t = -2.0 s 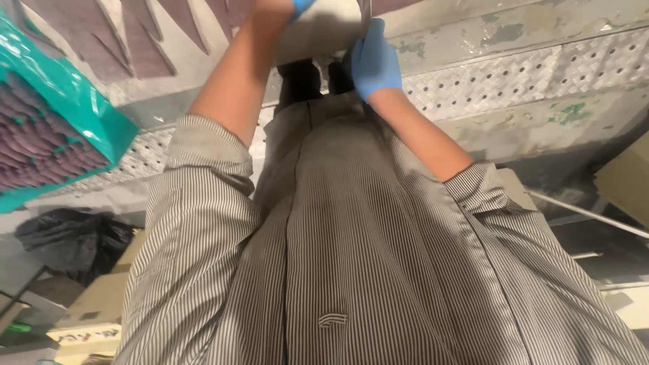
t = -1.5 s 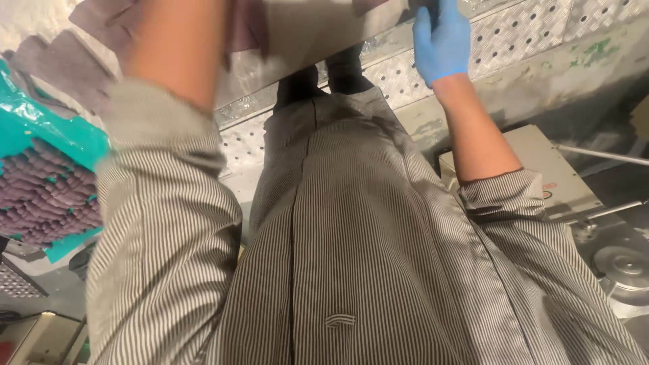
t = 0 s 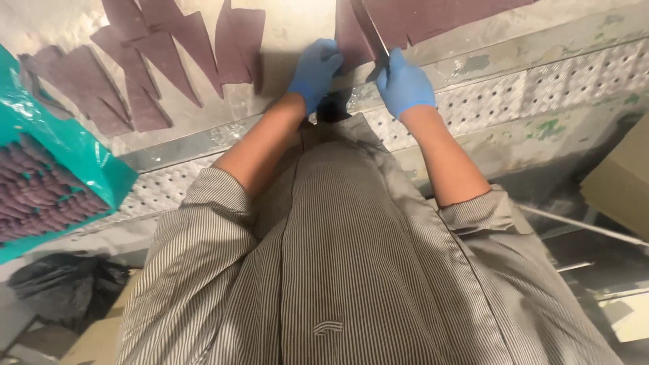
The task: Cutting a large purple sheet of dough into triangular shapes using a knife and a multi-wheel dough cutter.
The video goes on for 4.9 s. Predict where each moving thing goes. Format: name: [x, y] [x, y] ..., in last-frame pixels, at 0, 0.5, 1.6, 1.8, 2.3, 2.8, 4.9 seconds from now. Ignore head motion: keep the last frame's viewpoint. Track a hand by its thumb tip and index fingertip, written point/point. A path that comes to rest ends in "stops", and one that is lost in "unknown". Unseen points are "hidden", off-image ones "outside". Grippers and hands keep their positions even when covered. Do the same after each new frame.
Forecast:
black-handled knife: [372, 35] [387, 40] [432, 55] [425, 56] [449, 61] [435, 57] [471, 43]
purple dough triangle: [351, 41] [344, 48] [374, 88] stops
purple dough triangle: hidden hidden [378, 56] [377, 54] [317, 43] [310, 38] [310, 38]
left hand: [344, 51]/[342, 49] [346, 55]/[336, 55] [389, 24]/[381, 36] [394, 35]/[390, 36] [360, 42]/[354, 46] [409, 77]/[386, 51] unknown
right hand: [382, 69]/[392, 57] [402, 65]/[410, 58] [423, 76]/[433, 80] [420, 71]/[431, 72] [440, 78]/[446, 69] [436, 83]/[444, 71] [463, 65]/[470, 53]

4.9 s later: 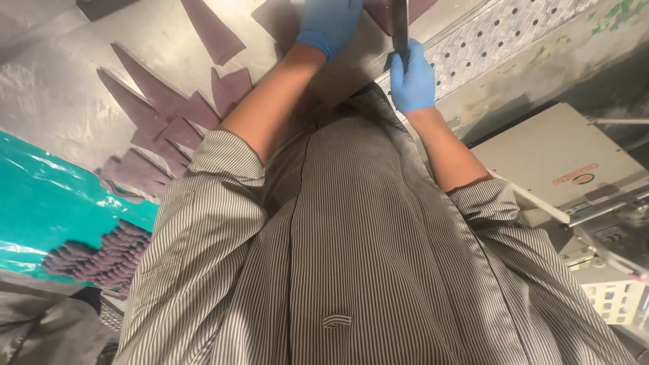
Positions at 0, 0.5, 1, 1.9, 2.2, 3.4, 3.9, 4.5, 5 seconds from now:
black-handled knife: [400, 28] [399, 20] [398, 31] [452, 22] [449, 18] outside outside outside outside
purple dough triangle: hidden [379, 7] [377, 14] [374, 28] stops
purple dough triangle: hidden hidden hidden [415, 18] [419, 17] outside stops
right hand: [397, 55]/[402, 40] [393, 48]/[405, 47] [400, 54]/[414, 46] [453, 43]/[460, 35] [453, 38]/[463, 26] [494, 28]/[497, 22] [491, 20]/[498, 8] [480, 15]/[488, 14] [500, 35]/[508, 20]

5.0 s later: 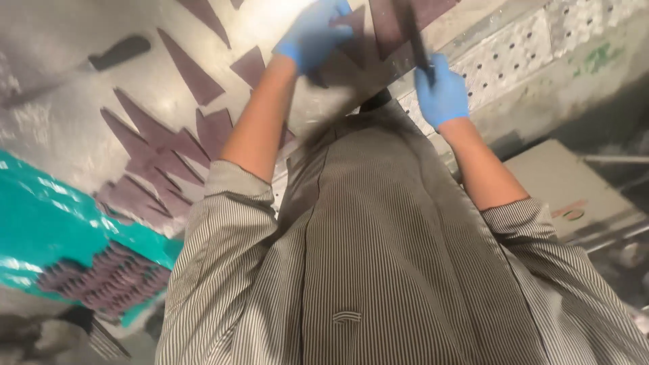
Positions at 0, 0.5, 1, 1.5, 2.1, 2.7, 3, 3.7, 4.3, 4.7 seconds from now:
black-handled knife: [414, 35] [419, 32] [415, 39] [404, 26] [453, 7] [451, 7] [444, 2] outside outside outside
purple dough triangle: [350, 35] [341, 22] stops
purple dough triangle: hidden [386, 39] [386, 50] [383, 34] [372, 33] [397, 44] stops
left hand: [348, 28]/[347, 15] [374, 54]/[352, 34] [382, 68]/[353, 53] [371, 38]/[359, 26] [381, 47]/[365, 45] unknown
right hand: [415, 75]/[421, 63] [430, 60]/[430, 44] [426, 61]/[427, 48] [413, 60]/[426, 52] [453, 39]/[459, 31] [439, 32]/[451, 26] [439, 29]/[456, 15] [499, 8]/outside [508, 2]/outside [499, 4]/outside

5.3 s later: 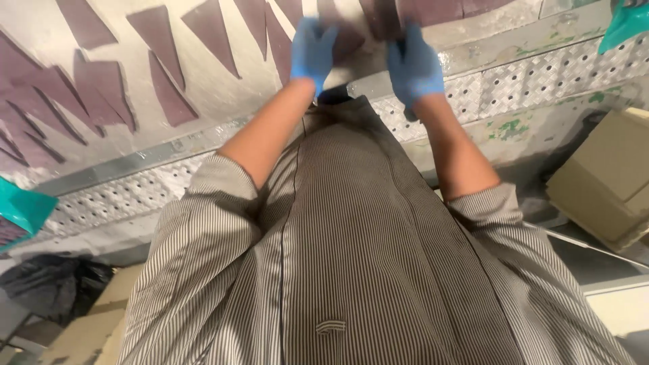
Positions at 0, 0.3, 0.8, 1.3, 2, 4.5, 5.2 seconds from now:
black-handled knife: [388, 22] [408, 30] [402, 34] [399, 24] [406, 26] [420, 15] [482, 18]
purple dough triangle: [345, 41] [341, 26] [353, 57] stops
purple dough triangle: hidden hidden hidden hidden [372, 14] [368, 54] [368, 54]
left hand: [336, 29]/[327, 26] [345, 32]/[327, 12] [364, 20]/[360, 7] unknown
right hand: [390, 47]/[402, 41] [399, 54]/[409, 47] [389, 58]/[398, 58] [388, 59]/[404, 53] [406, 55]/[413, 43] [405, 43]/[418, 46] [479, 55]/[485, 51]

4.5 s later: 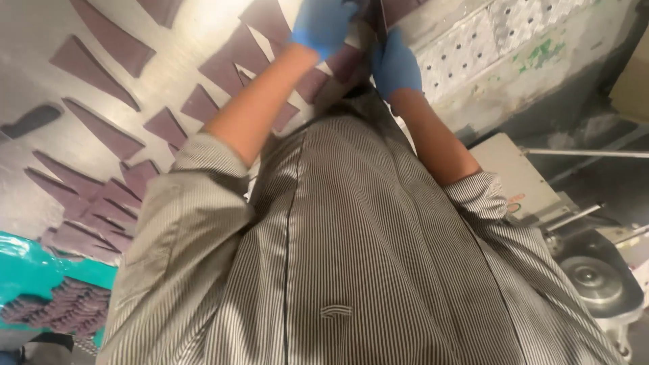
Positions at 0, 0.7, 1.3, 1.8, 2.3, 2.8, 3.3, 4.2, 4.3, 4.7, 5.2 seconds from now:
black-handled knife: [381, 20] [439, 6] [441, 7] [431, 16] [469, 17] [460, 16] [451, 14] [445, 12] [447, 10] [441, 4] [426, 15]
purple dough triangle: hidden [397, 15] [415, 22] [408, 27] [405, 29] [369, 73] stops
left hand: [350, 8]/[347, 1] [351, 64]/[341, 48] [417, 38]/[383, 22] [412, 30]/[389, 31] [414, 46]/[392, 35] unknown
right hand: [377, 50]/[391, 47] [448, 39]/[454, 33] [450, 34]/[454, 18] [446, 34]/[455, 22] [464, 40]/[473, 28] [452, 43]/[463, 35] [449, 32]/[460, 23] [450, 33]/[451, 20] [453, 30]/[453, 19] [444, 27]/[452, 19] [440, 37]/[449, 26]

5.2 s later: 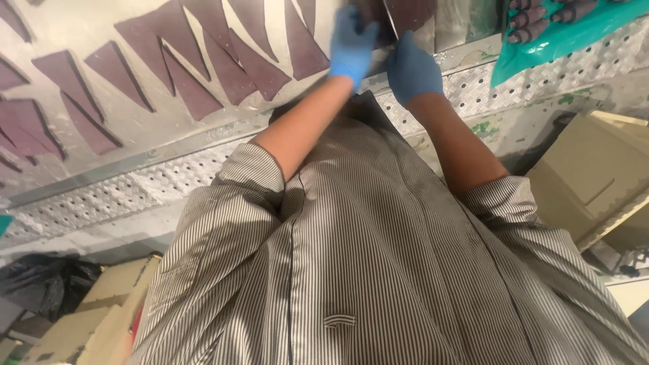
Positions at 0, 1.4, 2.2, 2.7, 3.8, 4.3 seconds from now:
black-handled knife: [390, 20] [426, 28] [467, 30] [477, 23] hidden outside
purple dough triangle: [373, 22] [380, 44] stops
purple dough triangle: hidden hidden [447, 24] [464, 27] [439, 80] [415, 35]
left hand: [374, 24]/[359, 11] outside [447, 45]/[434, 3] [465, 52]/[440, 15] [448, 90]/[438, 79] [412, 61]/[404, 54]
right hand: [395, 48]/[407, 42] [422, 45]/[440, 37] [473, 52]/[483, 48] [488, 50]/[496, 45] outside [633, 60]/[638, 68]

